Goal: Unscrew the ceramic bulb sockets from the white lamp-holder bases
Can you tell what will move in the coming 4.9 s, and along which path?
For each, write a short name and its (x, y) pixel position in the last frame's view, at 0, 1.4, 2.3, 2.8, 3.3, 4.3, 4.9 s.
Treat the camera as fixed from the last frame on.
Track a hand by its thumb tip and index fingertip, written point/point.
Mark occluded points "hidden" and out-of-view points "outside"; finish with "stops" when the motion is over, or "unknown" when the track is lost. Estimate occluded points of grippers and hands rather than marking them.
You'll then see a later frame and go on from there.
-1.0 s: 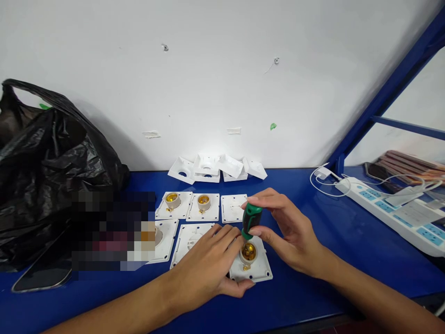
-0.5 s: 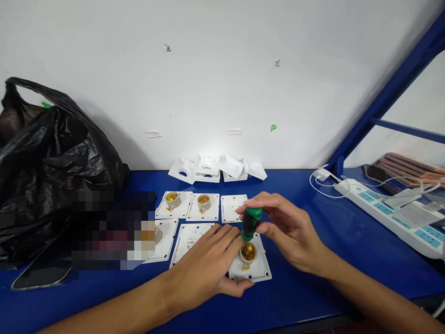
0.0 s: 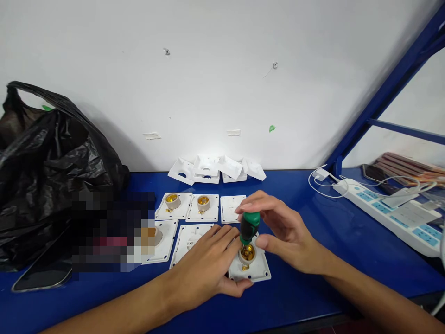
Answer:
green and black screwdriver: (249, 228) (259, 227) (250, 224) (249, 236) (254, 231) (253, 228) (251, 218)
left hand: (247, 285)/(250, 246) (250, 285)/(247, 254) (251, 288)/(250, 252) stops
right hand: (254, 242)/(245, 212) (252, 240)/(257, 210) (257, 232)/(243, 204) (251, 250)/(238, 220) (252, 250)/(240, 220) (255, 240)/(243, 216) (257, 222)/(243, 200)

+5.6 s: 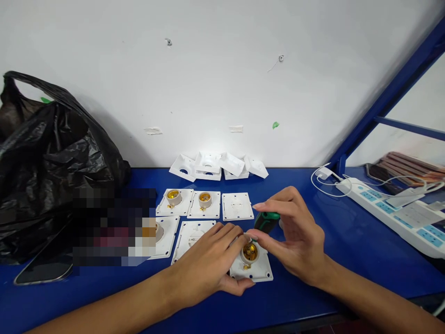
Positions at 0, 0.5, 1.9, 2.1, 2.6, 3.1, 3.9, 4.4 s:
green and black screwdriver: (265, 223) (251, 226) (259, 220) stops
left hand: (252, 282)/(249, 250) (251, 282)/(253, 247) (254, 282)/(250, 249) (252, 283)/(250, 247) (252, 284)/(250, 249) (253, 282)/(251, 246) (252, 269)/(252, 249) (252, 269)/(252, 248)
right hand: (248, 230)/(253, 206) (256, 240)/(240, 203) (263, 225)/(253, 201) (265, 217)/(250, 201) (261, 229)/(252, 205) (262, 227)/(253, 206) (262, 229)/(254, 212) (262, 228)/(254, 211)

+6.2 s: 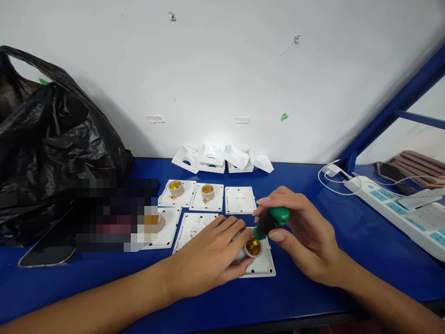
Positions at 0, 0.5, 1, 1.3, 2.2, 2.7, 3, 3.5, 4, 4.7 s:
green and black screwdriver: (270, 221) (271, 222) (272, 229) (273, 232) (273, 230) (273, 229) (274, 230) (275, 230) (276, 236) (275, 250)
left hand: (253, 261)/(255, 240) (253, 260)/(256, 238) (254, 260)/(255, 240) (254, 259)/(255, 240) (253, 258)/(251, 249) (254, 259)/(252, 248) (253, 260)/(254, 245) (253, 258)/(253, 246) (253, 260)/(251, 250) (253, 259)/(248, 253)
right hand: (268, 237)/(260, 205) (270, 235)/(263, 211) (271, 246)/(263, 226) (268, 248)/(262, 227) (266, 251)/(277, 217) (266, 249)/(281, 218) (266, 254)/(272, 219) (268, 251)/(290, 225) (266, 265)/(268, 227) (260, 287)/(259, 243)

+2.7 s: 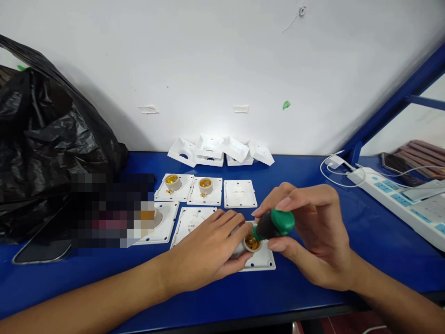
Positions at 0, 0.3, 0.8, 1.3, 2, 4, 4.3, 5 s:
green and black screwdriver: (273, 225) (274, 226) (275, 226) (276, 233) (274, 248) (270, 271) (269, 282) (271, 298)
white square lamp-holder base: (256, 255) (256, 255) (257, 255) (256, 257) (253, 261) hidden (273, 265) hidden
right hand: (265, 246)/(281, 214) (265, 251)/(272, 214) (267, 247)/(293, 221) (265, 263)/(267, 224) (258, 288)/(258, 241) (249, 312)/(243, 261) (246, 308)/(238, 265) (237, 306)/(232, 275)

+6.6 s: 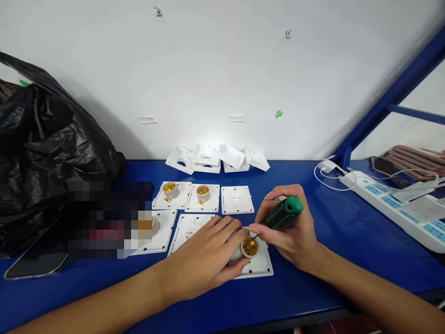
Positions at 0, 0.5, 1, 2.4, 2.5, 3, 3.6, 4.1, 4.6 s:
green and black screwdriver: (282, 215) (283, 220) (281, 220) (263, 221) (262, 221) (279, 216) (282, 222) (281, 224) (260, 231)
left hand: (251, 259)/(248, 247) (253, 265)/(251, 244) stops
right hand: (247, 229)/(267, 203) (266, 249)/(275, 204) (256, 235)/(269, 203) (260, 229)/(246, 202) (260, 230)/(250, 203) (259, 216)/(278, 196) (261, 221)/(282, 209) (261, 227)/(279, 212) (263, 244)/(254, 217)

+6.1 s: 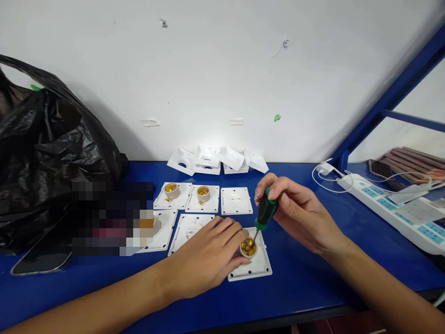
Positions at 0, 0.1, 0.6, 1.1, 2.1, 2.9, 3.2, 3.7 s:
right hand: (281, 198)/(271, 203) (279, 197)/(267, 198) (278, 198)/(261, 197) (270, 204)/(257, 194) (260, 213)/(256, 192) (263, 210)/(253, 190) (263, 213)/(254, 192) (252, 227)/(256, 195)

